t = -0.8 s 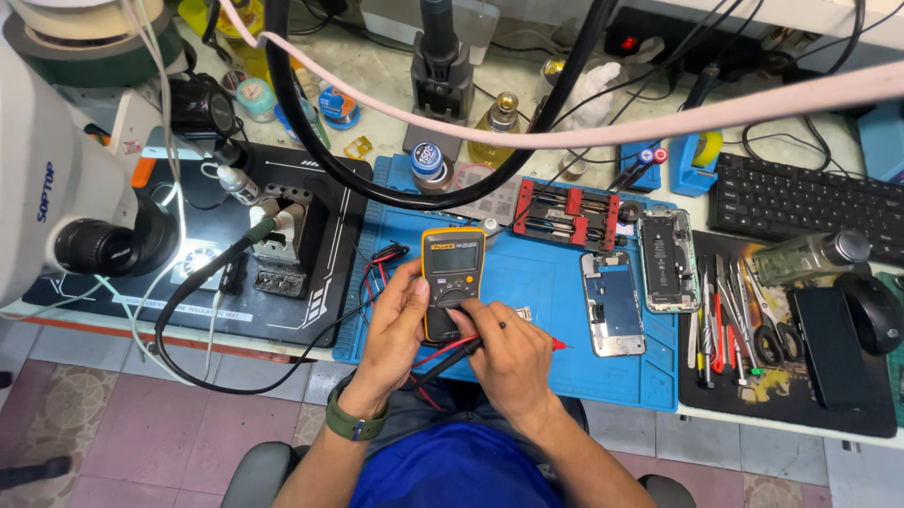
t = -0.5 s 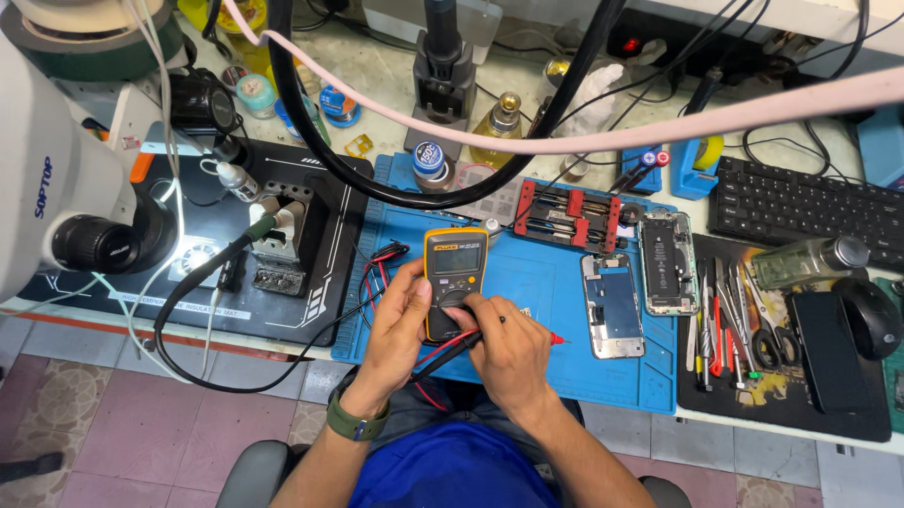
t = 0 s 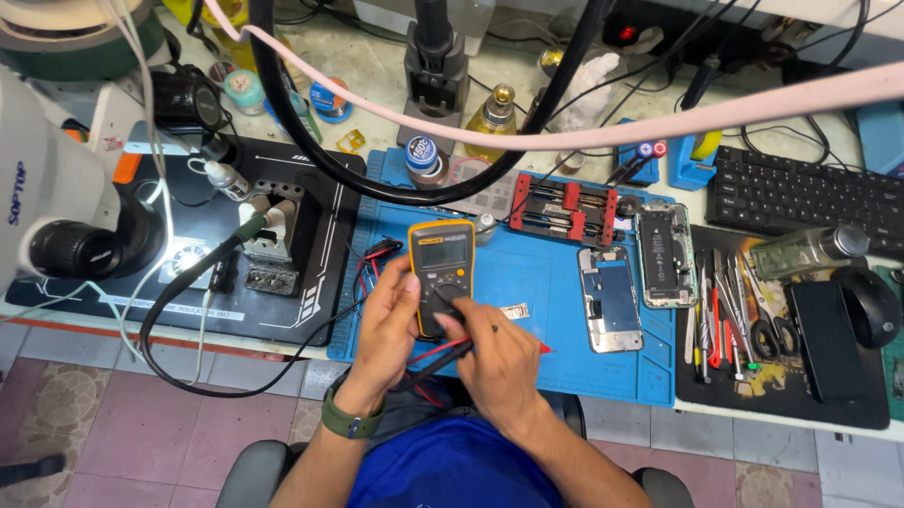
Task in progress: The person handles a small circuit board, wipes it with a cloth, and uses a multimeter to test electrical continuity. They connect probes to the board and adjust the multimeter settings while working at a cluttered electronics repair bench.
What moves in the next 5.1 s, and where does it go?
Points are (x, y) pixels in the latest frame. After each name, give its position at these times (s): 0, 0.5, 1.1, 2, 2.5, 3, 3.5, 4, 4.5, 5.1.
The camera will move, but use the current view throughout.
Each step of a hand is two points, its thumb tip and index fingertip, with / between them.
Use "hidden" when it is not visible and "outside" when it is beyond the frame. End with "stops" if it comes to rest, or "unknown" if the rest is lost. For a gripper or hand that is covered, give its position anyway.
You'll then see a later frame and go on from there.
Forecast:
red test probe: (534, 347) (539, 370) (527, 336) (526, 332) (545, 330) (550, 331) (607, 378) (575, 390) (413, 347) (431, 301)
black test probe: (452, 356) (472, 394) (450, 348) (452, 347) (466, 355) (469, 356) (617, 450) (588, 455) (617, 401) (517, 289)
left hand: (411, 277)/(428, 254) (418, 277)/(437, 258) (416, 282)/(430, 260) (412, 285)/(421, 259) (413, 281)/(427, 256) (415, 280)/(429, 257) (427, 285)/(424, 255) (490, 374)/(496, 334) (426, 348)/(419, 336) (453, 315)/(415, 266)
right hand: (448, 328)/(457, 316) (471, 354)/(473, 335) (445, 304)/(459, 303) (448, 301)/(462, 295) (457, 310)/(461, 275) (463, 315)/(468, 279) (613, 412)/(626, 379) (589, 421)/(566, 361) (590, 376)/(603, 325) (505, 256)/(523, 212)

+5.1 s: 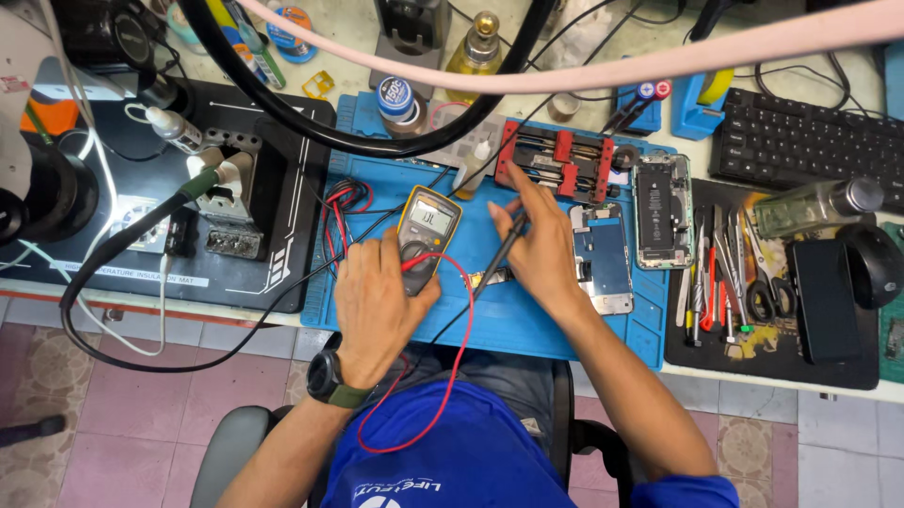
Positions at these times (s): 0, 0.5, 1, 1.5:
yellow digital multimeter: (422, 237) (410, 263) (356, 257) (357, 259)
red test probe: (411, 262) (368, 308) (316, 311) (317, 302)
black test probe: (503, 250) (467, 202) (505, 223) (532, 261)
small white-tipped squeeze bottle: (472, 168) (444, 170) (484, 168) (444, 233)
left hand: (435, 278)/(393, 226) (405, 305)/(391, 252) (361, 302)/(345, 244) (345, 296)/(362, 249)
right hand: (490, 215)/(510, 166) (448, 180)/(467, 136) (484, 193)/(505, 145) (460, 255)/(440, 202)

